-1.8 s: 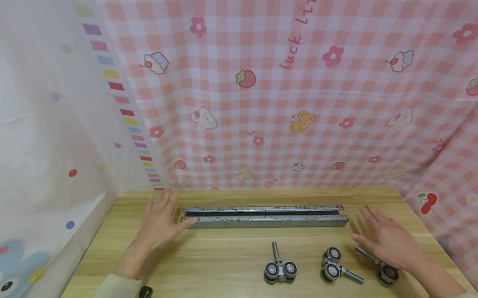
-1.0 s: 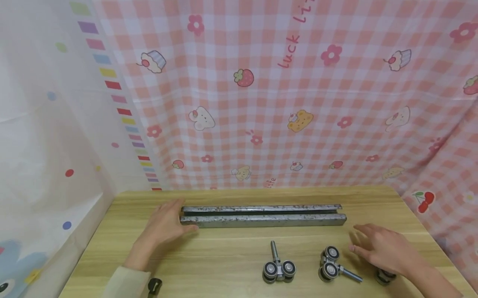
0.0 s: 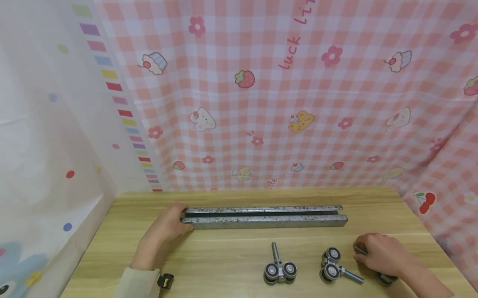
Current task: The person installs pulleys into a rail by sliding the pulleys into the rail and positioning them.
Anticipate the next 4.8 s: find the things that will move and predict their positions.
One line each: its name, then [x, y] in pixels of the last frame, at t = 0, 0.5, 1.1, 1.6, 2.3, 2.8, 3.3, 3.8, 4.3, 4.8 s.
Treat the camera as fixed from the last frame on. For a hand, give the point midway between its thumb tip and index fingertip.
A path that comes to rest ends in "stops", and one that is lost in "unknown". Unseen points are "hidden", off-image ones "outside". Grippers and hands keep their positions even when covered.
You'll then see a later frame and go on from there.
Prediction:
metal four-wheel pulley with bolt: [385, 275] [386, 275] [389, 276] [392, 275] [391, 262] [387, 253] [388, 245] [389, 234] [389, 227] [388, 222]
right hand: [348, 249] [352, 248] [357, 244] [371, 245] [386, 246] [388, 238] [388, 227] [390, 218] [392, 212] [391, 207]

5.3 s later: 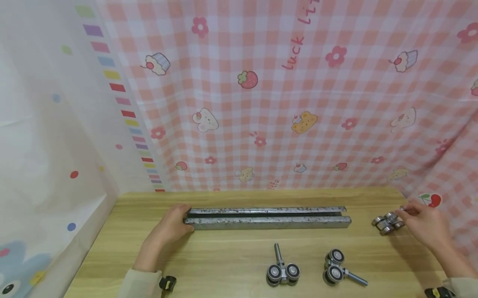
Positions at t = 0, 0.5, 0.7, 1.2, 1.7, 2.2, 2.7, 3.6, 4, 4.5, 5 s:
metal four-wheel pulley with bolt: [388, 222] [384, 221] [382, 221] [376, 221] [369, 219] [363, 218] [360, 218] [355, 217] [351, 215] [344, 214] [339, 214]
right hand: [390, 208] [384, 207] [381, 206] [375, 206] [367, 205] [362, 203] [358, 203] [351, 203] [346, 202] [340, 203] [334, 203]

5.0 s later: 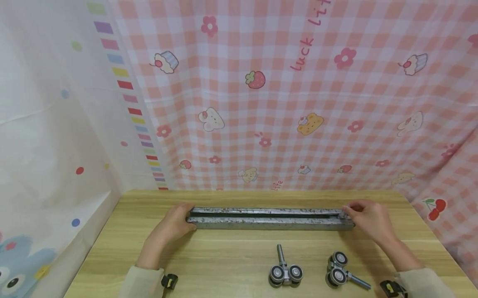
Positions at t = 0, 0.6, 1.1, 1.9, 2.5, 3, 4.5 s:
metal four-wheel pulley with bolt: [343, 216] [332, 215] [325, 214] [312, 215] [305, 214] [300, 214] [281, 213]
right hand: [338, 205] [328, 204] [321, 205] [307, 206] [300, 207] [295, 208] [280, 209]

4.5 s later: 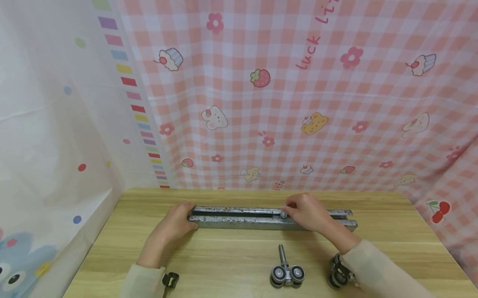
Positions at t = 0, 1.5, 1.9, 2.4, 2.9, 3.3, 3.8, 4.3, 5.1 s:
metal four-wheel pulley with bolt: [283, 214] [266, 214] [260, 213] [254, 213] [248, 213] [243, 213] [236, 213] [229, 213] [226, 212]
right hand: [282, 209] [262, 207] [257, 207] [251, 206] [245, 205] [239, 206] [233, 207] [227, 207] [223, 205]

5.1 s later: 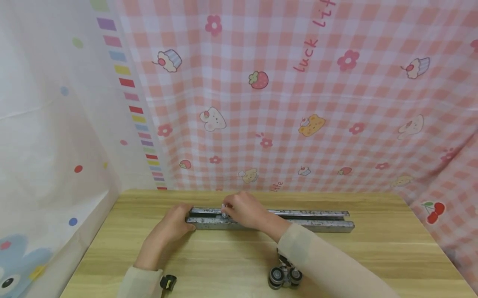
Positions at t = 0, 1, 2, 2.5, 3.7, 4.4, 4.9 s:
metal four-wheel pulley with bolt: [337, 277] [337, 277] [337, 277] [337, 277] [337, 277] [345, 274] [342, 269]
right hand: [221, 207] [230, 198] [302, 213] [335, 235] [349, 284] [352, 283] [354, 274]

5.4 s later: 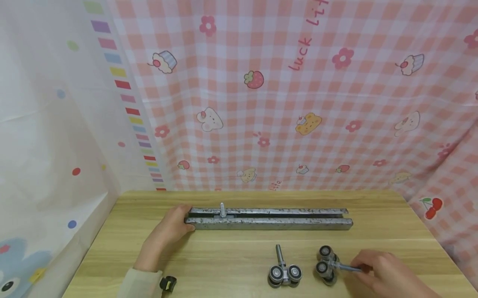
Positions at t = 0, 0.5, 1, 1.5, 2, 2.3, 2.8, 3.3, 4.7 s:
metal four-wheel pulley with bolt: [332, 265] [326, 263] [321, 262] [321, 262] [323, 259] [328, 256] [341, 251] [349, 247] [369, 231]
right hand: [345, 266] [334, 260] [321, 252] [321, 250] [325, 247] [330, 246] [342, 240] [351, 234] [370, 216]

